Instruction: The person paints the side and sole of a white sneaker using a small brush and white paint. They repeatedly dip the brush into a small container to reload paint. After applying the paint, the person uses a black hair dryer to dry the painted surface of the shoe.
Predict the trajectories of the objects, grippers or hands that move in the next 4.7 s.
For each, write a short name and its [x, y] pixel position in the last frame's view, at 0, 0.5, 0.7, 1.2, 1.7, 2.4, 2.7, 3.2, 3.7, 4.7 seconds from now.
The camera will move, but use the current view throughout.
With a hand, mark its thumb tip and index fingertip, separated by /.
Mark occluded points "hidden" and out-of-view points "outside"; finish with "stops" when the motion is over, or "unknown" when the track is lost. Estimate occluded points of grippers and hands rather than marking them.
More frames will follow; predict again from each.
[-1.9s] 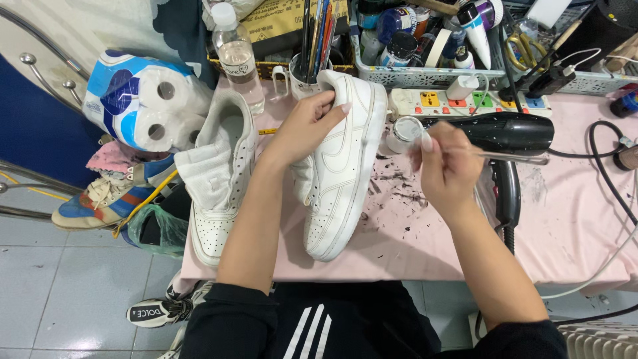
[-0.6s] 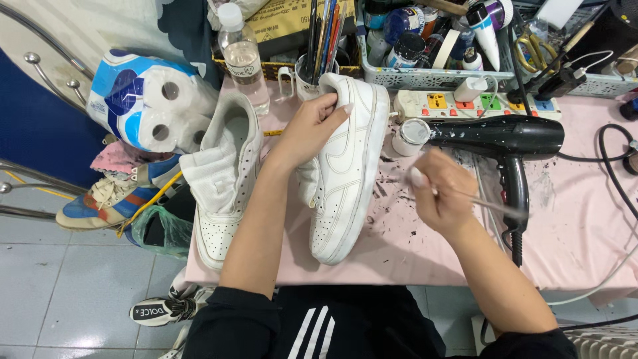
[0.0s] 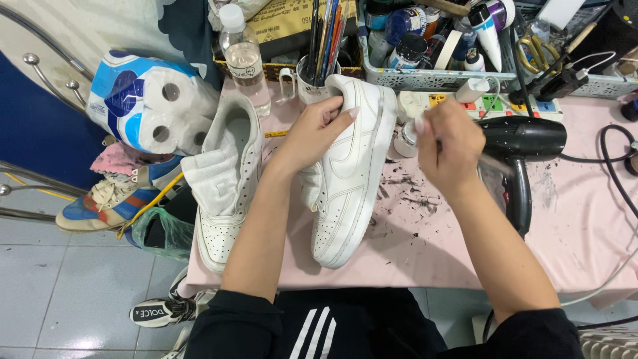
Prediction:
white sneaker: [352, 170] [352, 172] [355, 173] [361, 165] [360, 174] [352, 142] [364, 139] [379, 150] stops
small paintbrush: [454, 148] [497, 116] [483, 112] [520, 147] [509, 135] [448, 134] [490, 174] [547, 153] [520, 122] [446, 127]
small jar of white paint: [408, 140] [408, 140] [408, 140] [408, 140] [408, 140] [420, 138] [420, 206] [417, 219] stops
black hair dryer: [514, 143] [514, 143] [514, 143] [514, 143] [514, 143] [514, 143] [514, 143] [514, 143] [538, 141] [534, 147]
left hand: [356, 114]/[362, 114] [355, 117]/[362, 114] [360, 123]/[368, 116] [369, 117]/[377, 115] [405, 153]/[408, 146] [384, 101]/[391, 93] [407, 102]/[417, 91] [422, 128]/[423, 119] [414, 132]/[413, 126] [379, 144]/[382, 98]
right hand: [424, 114]/[431, 128] [525, 114]/[502, 111] [497, 112]/[477, 124] [517, 125]/[502, 138] [481, 129]/[495, 142] [414, 153]/[454, 117] [427, 220]/[465, 188] [502, 155]/[532, 157] [493, 148]/[506, 124] [418, 133]/[442, 123]

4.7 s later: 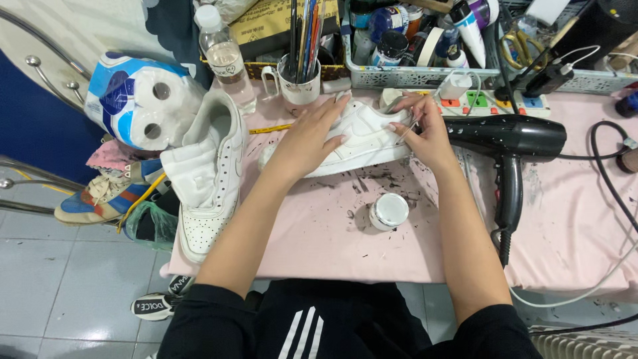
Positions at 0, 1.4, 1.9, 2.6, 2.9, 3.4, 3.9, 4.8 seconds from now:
small paintbrush: [419, 120] [425, 202] [428, 172] [417, 185] [426, 190] [449, 188] [380, 199] [452, 188]
left hand: [348, 137]/[348, 91] [350, 141]/[339, 104] stops
right hand: [392, 127]/[415, 116] [411, 200]/[420, 201] [426, 162]/[428, 171] [406, 173]/[405, 182] [421, 179]/[421, 187] [441, 175]/[441, 185] [374, 189]/[373, 198] [445, 173]/[442, 183]

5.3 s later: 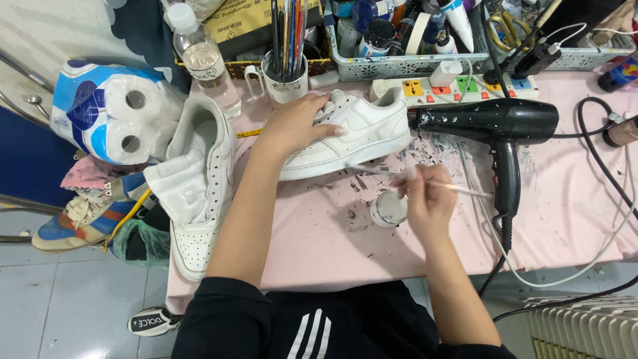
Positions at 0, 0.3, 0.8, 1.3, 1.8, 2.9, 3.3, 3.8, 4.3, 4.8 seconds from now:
small paintbrush: [421, 181] [462, 172] [473, 160] [452, 166] [458, 182] [421, 201] [508, 177] [476, 162] [482, 160] [455, 164]
right hand: [412, 174]/[413, 184] [455, 158]/[452, 165] [464, 147]/[461, 157] [449, 156]/[446, 168] [455, 170]/[452, 181] [404, 197]/[415, 199] [500, 162]/[494, 175] [473, 146]/[469, 157] [483, 146]/[477, 156] [457, 154]/[453, 163]

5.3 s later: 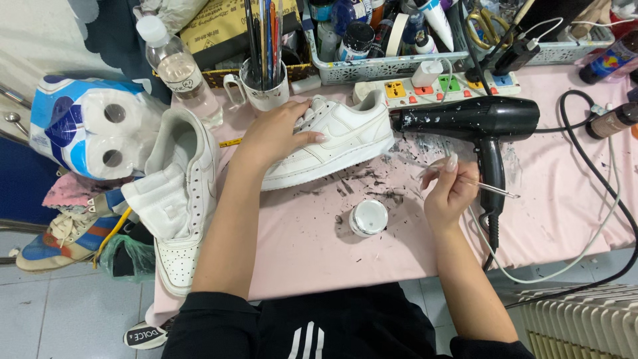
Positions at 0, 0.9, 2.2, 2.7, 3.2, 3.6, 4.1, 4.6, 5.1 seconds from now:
small paintbrush: [455, 177] [455, 166] [444, 166] [448, 172] [450, 154] [461, 163] [438, 169] [448, 178] [456, 164]
right hand: [450, 163]/[447, 170] [458, 153]/[452, 164] [445, 154]/[441, 161] [444, 159]/[441, 165] [454, 143]/[450, 150] [460, 148]/[453, 156] [435, 158]/[431, 165] [445, 165]/[442, 173] [455, 151]/[453, 160]

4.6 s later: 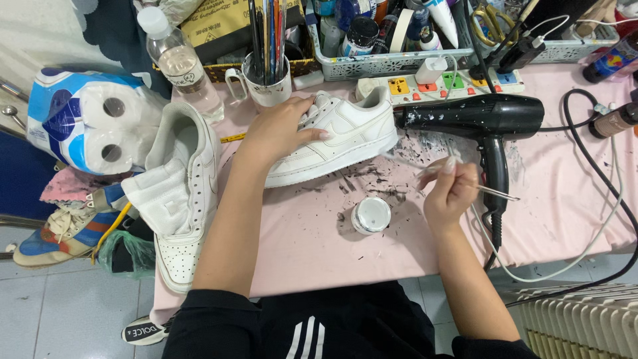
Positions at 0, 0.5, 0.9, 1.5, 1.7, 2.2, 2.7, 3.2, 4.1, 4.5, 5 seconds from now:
small paintbrush: [452, 177] [459, 164] [467, 171] [445, 175] [465, 163] [466, 175] [460, 167] [469, 170] [457, 174] [457, 170] [472, 167]
right hand: [449, 164]/[445, 172] [459, 150]/[456, 159] [470, 158]/[463, 165] [441, 164]/[435, 172] [469, 151]/[463, 159] [468, 163]/[461, 170] [466, 155]/[458, 163] [474, 153]/[466, 169] [463, 158]/[454, 179] [464, 152]/[454, 169] [478, 148]/[467, 164]

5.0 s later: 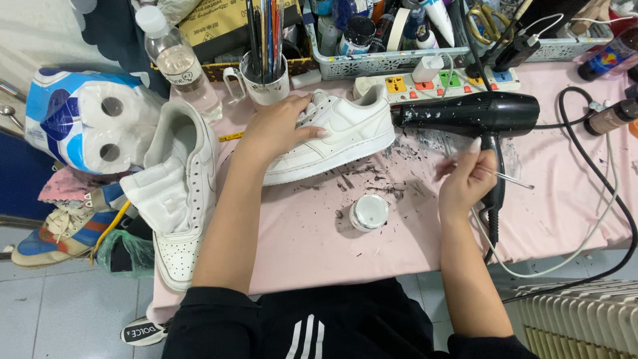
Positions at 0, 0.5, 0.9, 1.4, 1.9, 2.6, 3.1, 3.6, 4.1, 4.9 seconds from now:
small paintbrush: [469, 165] [452, 176] [460, 179] [441, 181] [478, 174] [421, 174] [455, 156] [472, 161] [406, 187] [401, 189]
right hand: [475, 145]/[464, 161] [456, 158]/[445, 177] [467, 159]/[454, 174] [445, 163]/[438, 186] [484, 153]/[472, 172] [425, 150]/[422, 180] [456, 130]/[446, 153] [471, 135]/[456, 153] [406, 161]/[395, 181] [402, 163]/[394, 180]

